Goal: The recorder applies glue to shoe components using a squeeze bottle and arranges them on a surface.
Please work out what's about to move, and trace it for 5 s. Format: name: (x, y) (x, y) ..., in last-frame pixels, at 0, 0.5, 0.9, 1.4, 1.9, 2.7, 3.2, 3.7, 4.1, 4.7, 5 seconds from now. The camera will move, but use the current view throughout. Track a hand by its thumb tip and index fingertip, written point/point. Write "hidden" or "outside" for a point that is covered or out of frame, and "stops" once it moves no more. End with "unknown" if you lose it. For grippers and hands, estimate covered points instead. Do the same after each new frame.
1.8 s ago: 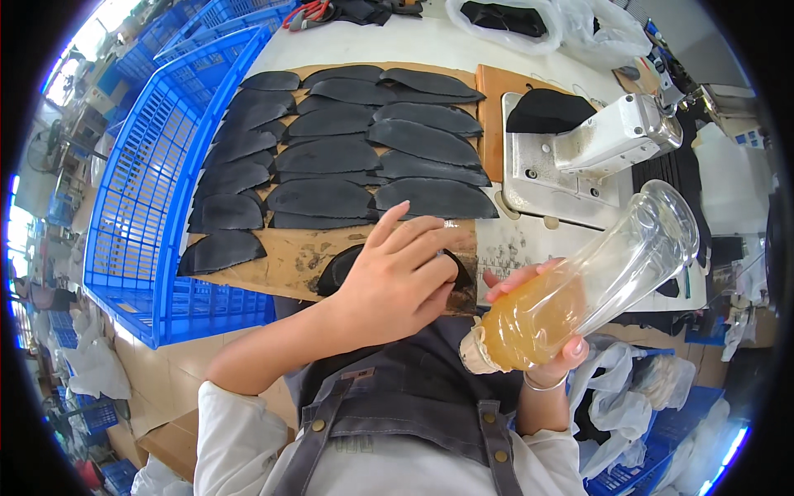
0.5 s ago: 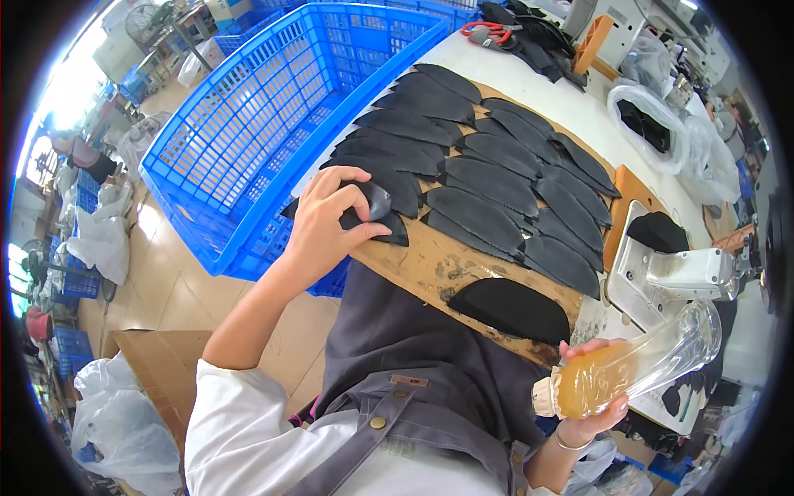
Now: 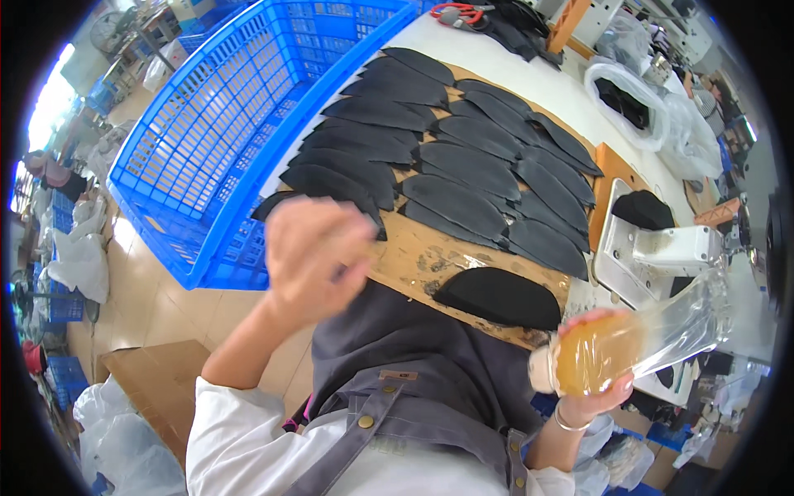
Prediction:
clear glue squeeze bottle: (630, 340) (585, 273) (640, 298) (527, 288) (674, 364) (638, 349) (622, 331) (626, 327) (633, 343) (641, 348) (647, 315)
black curved shoe piece: (500, 296) (500, 296) (500, 296) (500, 296) (500, 296) (525, 307) (530, 302) (426, 18) (507, 99) (491, 94) (491, 94)
left hand: (379, 266)/(372, 230) (427, 302)/(439, 293) (428, 298)/(439, 291) (419, 299)/(434, 292) (445, 305)/(456, 283) (511, 334)/(528, 302) (524, 309)/(525, 297) (438, 12)/(420, 8) (504, 102)/(497, 97) (506, 95)/(482, 86) (430, 299)/(445, 286)
right hand: (634, 377)/(614, 302) (461, 311)/(506, 236) (564, 319)/(612, 282) (485, 312)/(501, 261) (630, 358)/(664, 336) (637, 383)/(611, 326) (623, 369)/(588, 313) (621, 366)/(587, 312) (632, 381)/(607, 328) (639, 383)/(619, 327) (589, 349)/(612, 270)

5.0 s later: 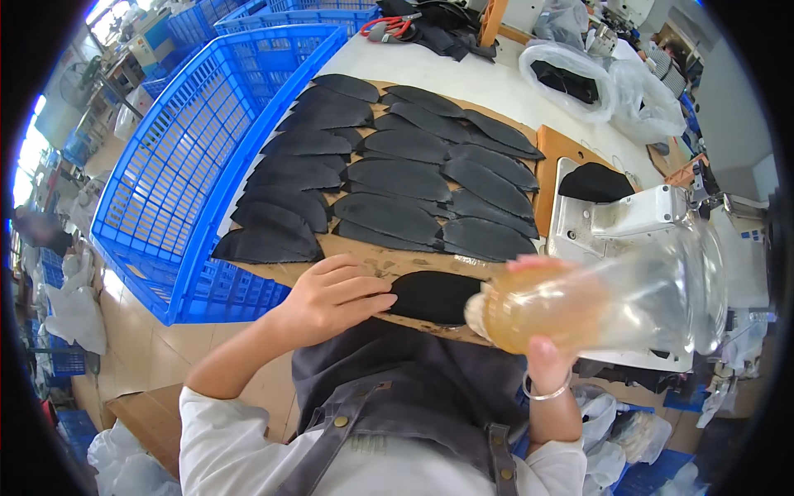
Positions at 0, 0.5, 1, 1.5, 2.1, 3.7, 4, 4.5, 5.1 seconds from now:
clear glue squeeze bottle: (598, 298) (492, 254) (616, 287) (538, 303) (623, 336) (589, 320) (597, 326) (592, 303) (555, 260)
black curved shoe piece: (434, 298) (434, 298) (434, 298) (434, 298) (483, 312) (417, 124) (430, 128) (411, 126) (411, 126)
left hand: (375, 310)/(386, 296) (370, 314)/(378, 301) (374, 311)/(383, 302) (369, 311)/(379, 303) (476, 340)/(502, 287) (415, 114)/(409, 109) (423, 138)/(409, 126) (374, 313)/(383, 298) (366, 315)/(381, 302)
right hand: (530, 343)/(553, 255) (398, 311)/(404, 243) (543, 322)/(595, 281) (463, 319)/(482, 272) (595, 361)/(607, 312) (591, 362)/(549, 308) (599, 366)/(567, 312) (536, 342)/(558, 261) (449, 309)/(482, 249)

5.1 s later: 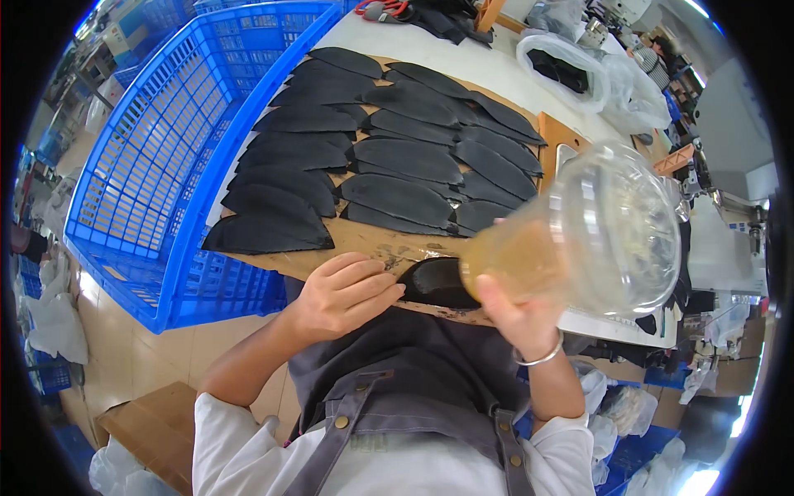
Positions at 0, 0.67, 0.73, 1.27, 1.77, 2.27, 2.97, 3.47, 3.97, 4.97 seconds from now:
clear glue squeeze bottle: (577, 242) (496, 264) (544, 276) (641, 314) (627, 311) (591, 291) (601, 298) (606, 302) (570, 239) (601, 285)
black curved shoe piece: (439, 281) (439, 281) (439, 281) (439, 281) (486, 291) (485, 284) (425, 125) (415, 132) stops
left hand: (379, 302)/(397, 288) (377, 303)/(390, 293) (380, 300)/(391, 291) (480, 316)/(496, 264) (489, 319)/(495, 284) (486, 288)/(484, 272) (425, 125)/(415, 117) (417, 148)/(419, 123) (386, 298)/(394, 288) (380, 298)/(391, 288)
right hand: (473, 291)/(507, 231) (426, 312)/(465, 242) (459, 312)/(499, 252) (619, 331)/(630, 292) (626, 337)/(598, 289) (601, 326)/(551, 279) (615, 330)/(570, 285) (619, 332)/(581, 286) (448, 313)/(485, 226) (472, 320)/(516, 246)

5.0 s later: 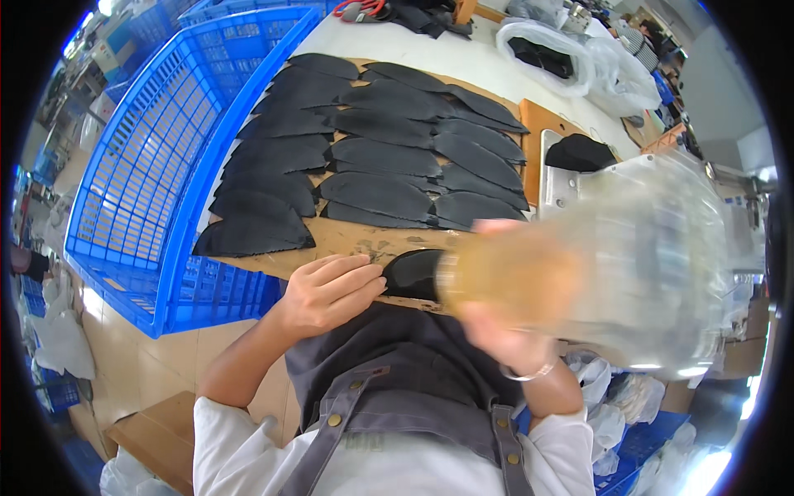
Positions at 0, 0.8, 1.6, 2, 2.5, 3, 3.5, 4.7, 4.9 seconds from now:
clear glue squeeze bottle: (586, 267) (628, 291) (597, 285) (575, 278) (593, 286) (608, 285) (515, 226) (496, 269) (617, 258)
black curved shoe piece: (416, 274) (416, 274) (452, 275) (377, 212) (390, 164) (375, 156) stops
left hand: (365, 295)/(374, 283) (455, 302)/(469, 256) (474, 292)/(476, 257) (388, 208)/(369, 203) (392, 177)/(388, 165) (368, 241)/(360, 218) (362, 302)/(377, 286) (359, 294)/(372, 283) (372, 295)/(379, 278)
right hand: (452, 311)/(493, 232) (585, 308)/(613, 274) (598, 323)/(559, 271) (579, 318)/(531, 272) (605, 319)/(560, 272) (597, 318)/(573, 261) (397, 303)/(422, 218) (431, 317)/(452, 256) (535, 298)/(568, 260)

